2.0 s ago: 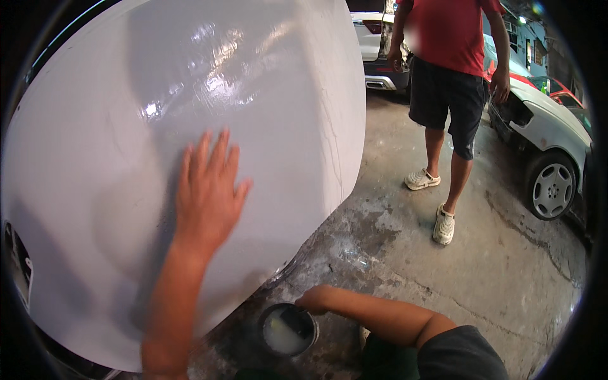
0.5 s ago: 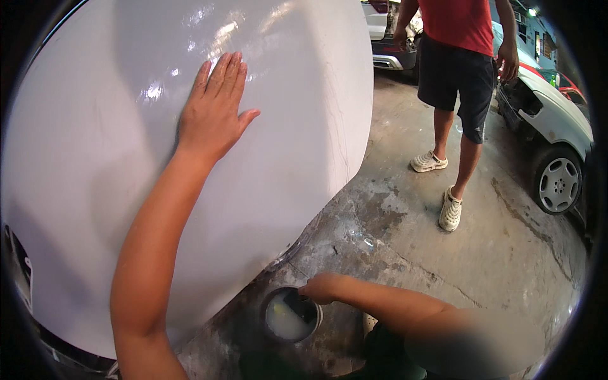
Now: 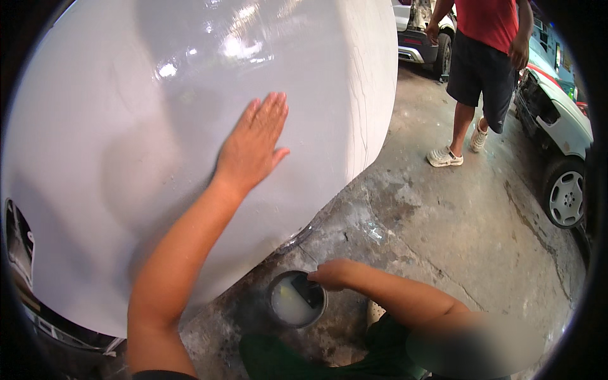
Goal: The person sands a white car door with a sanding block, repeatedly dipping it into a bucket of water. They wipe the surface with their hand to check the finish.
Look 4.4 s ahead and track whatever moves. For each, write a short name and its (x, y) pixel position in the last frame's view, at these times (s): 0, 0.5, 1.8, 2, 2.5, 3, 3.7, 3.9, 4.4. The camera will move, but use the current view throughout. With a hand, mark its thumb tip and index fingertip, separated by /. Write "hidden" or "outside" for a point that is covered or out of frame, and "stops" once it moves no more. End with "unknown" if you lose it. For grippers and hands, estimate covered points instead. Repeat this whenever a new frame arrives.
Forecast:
left hand: (288, 146)/(285, 101) (287, 103)/(274, 62) unknown
right hand: (326, 283)/(315, 282) (319, 285)/(310, 282) (320, 283)/(310, 280) (319, 282)/(307, 280) (318, 282)/(304, 279) (315, 282)/(302, 280) (313, 284)/(300, 280) (307, 288)/(296, 285) (313, 285)/(299, 282)

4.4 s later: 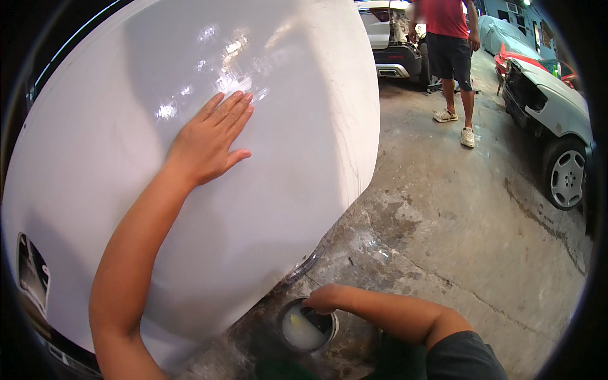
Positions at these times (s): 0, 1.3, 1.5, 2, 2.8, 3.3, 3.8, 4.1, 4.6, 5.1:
black sanding block wrapped in sandpaper: (316, 318) (315, 316) (309, 315) (308, 319) (300, 319) (302, 330) (303, 330) (307, 334) (304, 330) (304, 330)
left hand: (248, 151)/(252, 105) (322, 336)/(319, 335) (319, 337)/(317, 336) (300, 326)/(297, 321) (295, 320)/(298, 318) (295, 326)/(297, 325) stops
right hand: (320, 309)/(307, 308) (327, 312)/(326, 303) (316, 318)/(319, 310) (313, 320)/(317, 315) (306, 309)/(305, 305) (280, 255)/(274, 225) (250, 295)/(228, 273) (259, 306)/(239, 288) (298, 271)/(288, 246) (295, 237)/(292, 206)

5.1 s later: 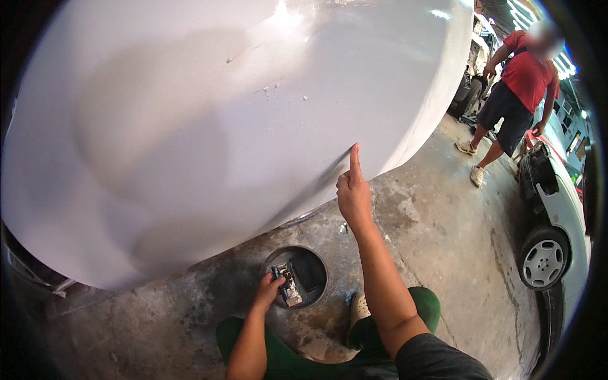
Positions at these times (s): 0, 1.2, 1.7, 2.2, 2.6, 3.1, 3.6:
left hand: (283, 278)/(283, 276) (284, 278)/(283, 278) (286, 280)/(283, 277) (280, 274)/(278, 268) (282, 275)/(281, 275) (279, 271)/(285, 276) (274, 269)/(286, 270)
right hand: (344, 177)/(357, 144) (354, 162)/(368, 126) (281, 200)/(271, 152) (299, 258)/(299, 246) (290, 284)/(297, 277) (286, 286)/(293, 279) (295, 274)/(293, 274)

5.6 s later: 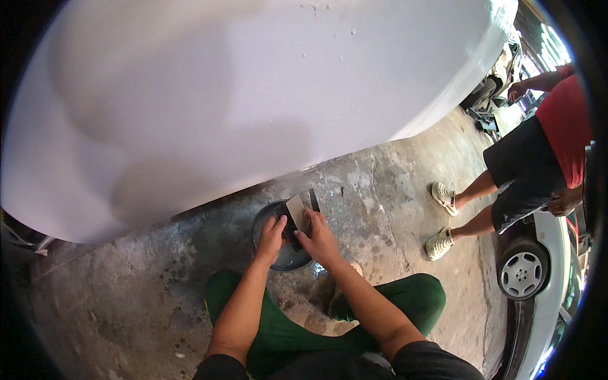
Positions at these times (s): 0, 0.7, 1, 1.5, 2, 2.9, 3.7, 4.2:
black sanding block wrapped in sandpaper: (299, 217) (293, 218) (294, 226) (282, 224) (285, 227) (279, 228) (281, 227) (425, 59)
left hand: (281, 215)/(287, 214) (282, 220)/(281, 224) (283, 222)/(285, 218) (283, 229)/(284, 224) (272, 229)/(270, 224) (281, 258)/(278, 253) (279, 254)/(274, 252) (287, 243)/(277, 246)
right hand: (298, 232)/(308, 209) (298, 228)/(310, 204) (304, 220)/(302, 212) (289, 242)/(291, 220) (287, 235)/(295, 221) (283, 248)/(286, 229) (284, 238)/(287, 225) (415, 79)/(438, 65)

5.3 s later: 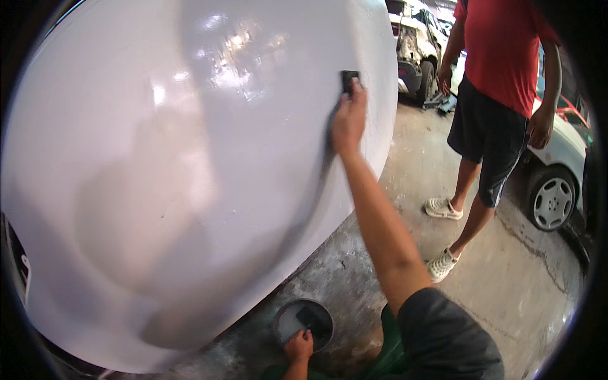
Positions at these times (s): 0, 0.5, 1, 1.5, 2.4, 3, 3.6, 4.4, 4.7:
black sanding block wrapped in sandpaper: (351, 87) (289, 92) (222, 149) (242, 127) (202, 177) (350, 77) (320, 77) (333, 96) (340, 87)
right hand: (331, 102)/(334, 85) (290, 113)/(290, 92) (257, 138)/(237, 125) (271, 129)/(250, 116) (226, 179)/(196, 180) (338, 87)/(338, 71) (319, 93)/(319, 75) (328, 115)/(330, 96) (332, 99)/(329, 86)

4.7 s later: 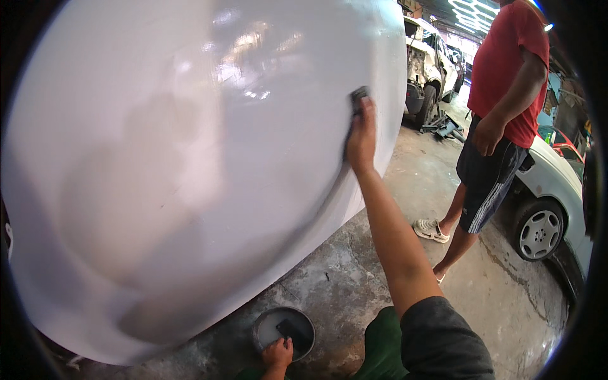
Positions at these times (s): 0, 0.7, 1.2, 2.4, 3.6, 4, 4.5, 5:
black sanding block wrapped in sandpaper: (360, 103) (259, 164) (320, 98) (276, 113) (247, 166) (261, 157) (304, 139) (342, 110)
right hand: (351, 114)/(349, 100) (292, 146)/(280, 129) (326, 118)/(319, 103) (312, 117)/(300, 96) (283, 151)/(273, 133) (291, 157)/(282, 139) (316, 156)/(309, 139) (329, 138)/(322, 120)

